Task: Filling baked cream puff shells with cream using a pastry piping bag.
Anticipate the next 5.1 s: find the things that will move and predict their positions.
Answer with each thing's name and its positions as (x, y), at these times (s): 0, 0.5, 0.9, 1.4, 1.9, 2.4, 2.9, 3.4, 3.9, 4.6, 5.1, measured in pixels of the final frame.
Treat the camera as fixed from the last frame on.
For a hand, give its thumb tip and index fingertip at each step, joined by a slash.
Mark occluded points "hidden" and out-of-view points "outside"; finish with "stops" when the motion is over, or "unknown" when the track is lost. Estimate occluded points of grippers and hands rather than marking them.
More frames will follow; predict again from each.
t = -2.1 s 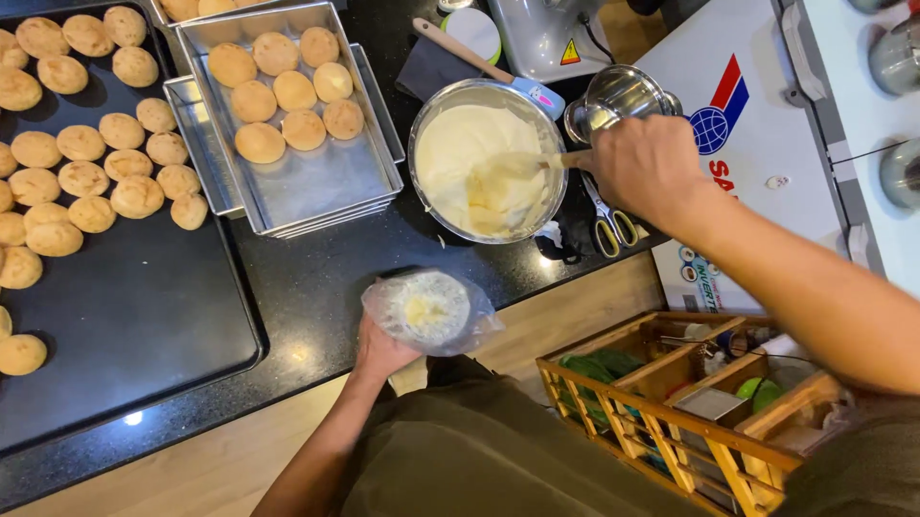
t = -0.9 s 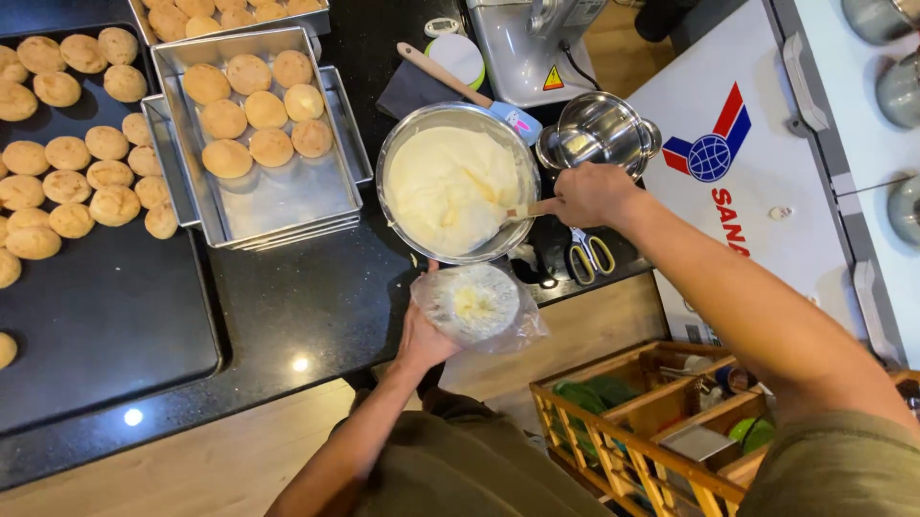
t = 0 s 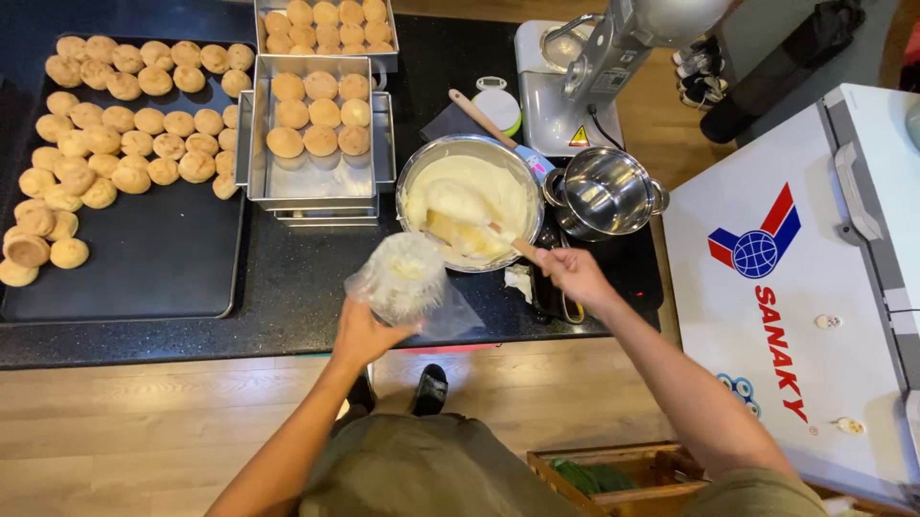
clear plastic piping bag: (407, 283) (424, 266) (425, 309) (410, 326) (423, 318) (449, 302) (415, 279) (425, 281) (414, 300) (411, 300) (411, 307)
clear plastic cup: (401, 283) (419, 269) (418, 313) (405, 326) (420, 320) (445, 302) (412, 279) (420, 284) (409, 302) stops
cream-coated wooden-handled spatula: (496, 233) (533, 208) (438, 275) (429, 313) (493, 197) (474, 249) (494, 215) (512, 231) (413, 268) (422, 286) (491, 191)
left hand: (426, 325)/(407, 279) (438, 296)/(402, 248) (436, 346)/(403, 287) (407, 360)/(380, 303) (436, 343)/(435, 297) (454, 325)/(440, 267) (419, 326)/(394, 262) (431, 320)/(400, 259) (436, 338)/(402, 275) (427, 337)/(396, 273) (401, 288)/(432, 291)
right hand: (540, 253)/(545, 276) (613, 197)/(619, 207) (459, 276)/(504, 249) (517, 315)/(527, 303) (519, 205)/(556, 206) (505, 258)/(522, 274) (547, 239)/(554, 263) (595, 208)/(614, 223) (469, 272)/(479, 271) (502, 313)/(515, 304) (512, 200)/(550, 200)

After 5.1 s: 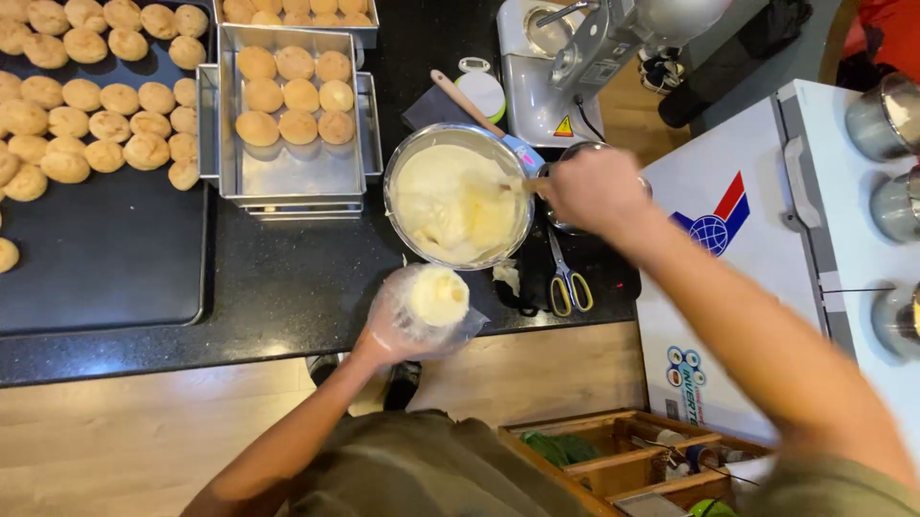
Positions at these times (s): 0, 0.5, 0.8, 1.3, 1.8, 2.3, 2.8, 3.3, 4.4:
clear plastic piping bag: (431, 306) (461, 307) (449, 300) (422, 272) (452, 293) (438, 277) (447, 261) (433, 263) (335, 328)
clear plastic cup: (430, 306) (465, 293) (458, 288) (450, 276) (492, 307) (464, 292) (493, 281) (479, 283) (328, 331)
cream-coated wooden-handled spatula: (515, 187) (480, 246) (486, 235) (566, 215) (625, 282) (630, 286) (600, 264) (643, 215) (497, 234)
left hand: (425, 288)/(448, 288) (476, 317)/(483, 294) (458, 337)/(437, 270) (437, 315)/(411, 249) (471, 322)/(441, 254) (464, 316)/(420, 245) (481, 294)/(426, 218) (467, 312)/(407, 235) (349, 364)/(343, 310)
right hand: (538, 197)/(575, 196) (505, 253)/(521, 270) (523, 255)/(529, 278) (624, 222)/(625, 233) (631, 270)/(637, 243) (671, 267)/(690, 247) (662, 269)/(685, 271) (686, 245)/(716, 234) (538, 239)/(542, 252)

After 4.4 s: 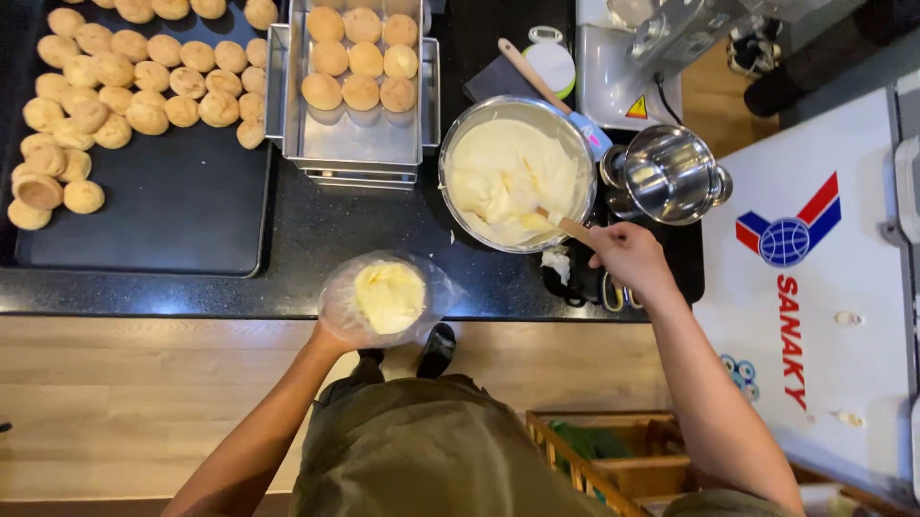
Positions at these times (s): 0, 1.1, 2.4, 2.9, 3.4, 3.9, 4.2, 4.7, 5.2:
clear plastic piping bag: (387, 297) (374, 291) (427, 276) (537, 226) (470, 133) (576, 161) (568, 177) (582, 195) (567, 216)
clear plastic cup: (387, 300) (378, 299) (386, 288) (367, 285) stops
cream-coated wooden-handled spatula: (558, 221) (539, 250) stops
left hand: (397, 333)/(394, 281) (302, 281)/(324, 276) (391, 278)/(379, 269) (487, 187)/(456, 164) (624, 113)/(666, 27) (557, 192)/(566, 121) (547, 215)/(572, 167) (569, 218)/(583, 170) (293, 119)/(264, 94)
right hand: (596, 229)/(598, 243) (448, 280)/(419, 264) (382, 326)/(411, 259) (447, 301)/(470, 211) (493, 66)/(480, 50) (621, 139)/(589, 112) (609, 144)/(576, 131) (622, 172)/(601, 142) (625, 208)/(604, 220)

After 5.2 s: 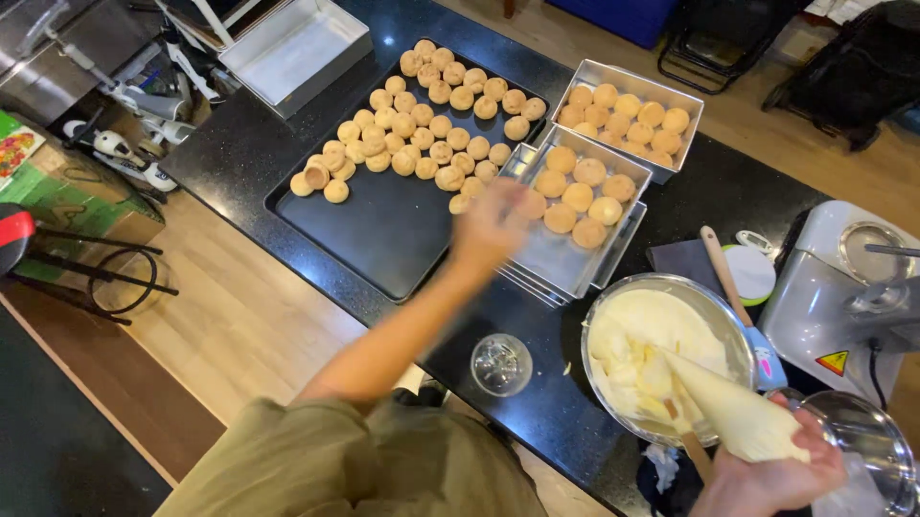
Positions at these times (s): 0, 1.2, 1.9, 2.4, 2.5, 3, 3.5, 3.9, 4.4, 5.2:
clear plastic piping bag: (747, 416) (741, 414) (760, 410) (762, 416) (761, 416) (757, 409) (749, 407) (755, 427) (774, 460) (745, 448)
cream puff shell with browned base: (315, 177) (380, 211) (701, 318) (715, 343) (712, 344) (700, 341) (688, 338) (661, 342) (644, 400) (584, 262)
left hand: (533, 222)/(521, 197) (379, 209)/(374, 202) (666, 307)/(678, 288) (685, 352)/(694, 314) (684, 354)/(693, 315) (680, 354)/(689, 316) (671, 350)/(679, 313) (653, 352)/(660, 326) (624, 408)/(648, 395) (596, 266)/(567, 244)
right hand: (833, 451)/(797, 448) (823, 455)/(800, 467) (866, 449)/(847, 451) (875, 449)/(841, 473) (875, 444)/(841, 468) (868, 429)/(835, 458) (856, 431)/(828, 454) (873, 468)/(839, 477) (899, 516)/outside (855, 493)/(830, 509)

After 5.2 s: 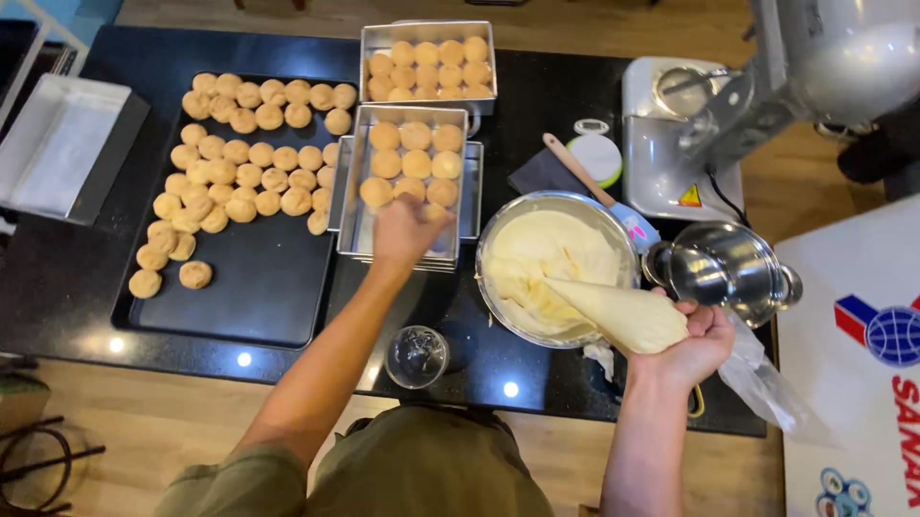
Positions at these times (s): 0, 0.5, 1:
clear plastic piping bag: (630, 316) (659, 304) (697, 304)
round golden cream puff shell: (195, 274) (195, 274) (190, 256)
left hand: (448, 217)/(415, 208) (369, 204)/(360, 191) (195, 252)/(187, 254)
right hand: (717, 310)/(703, 333) (743, 329)/(727, 340) (767, 314)/(755, 316)

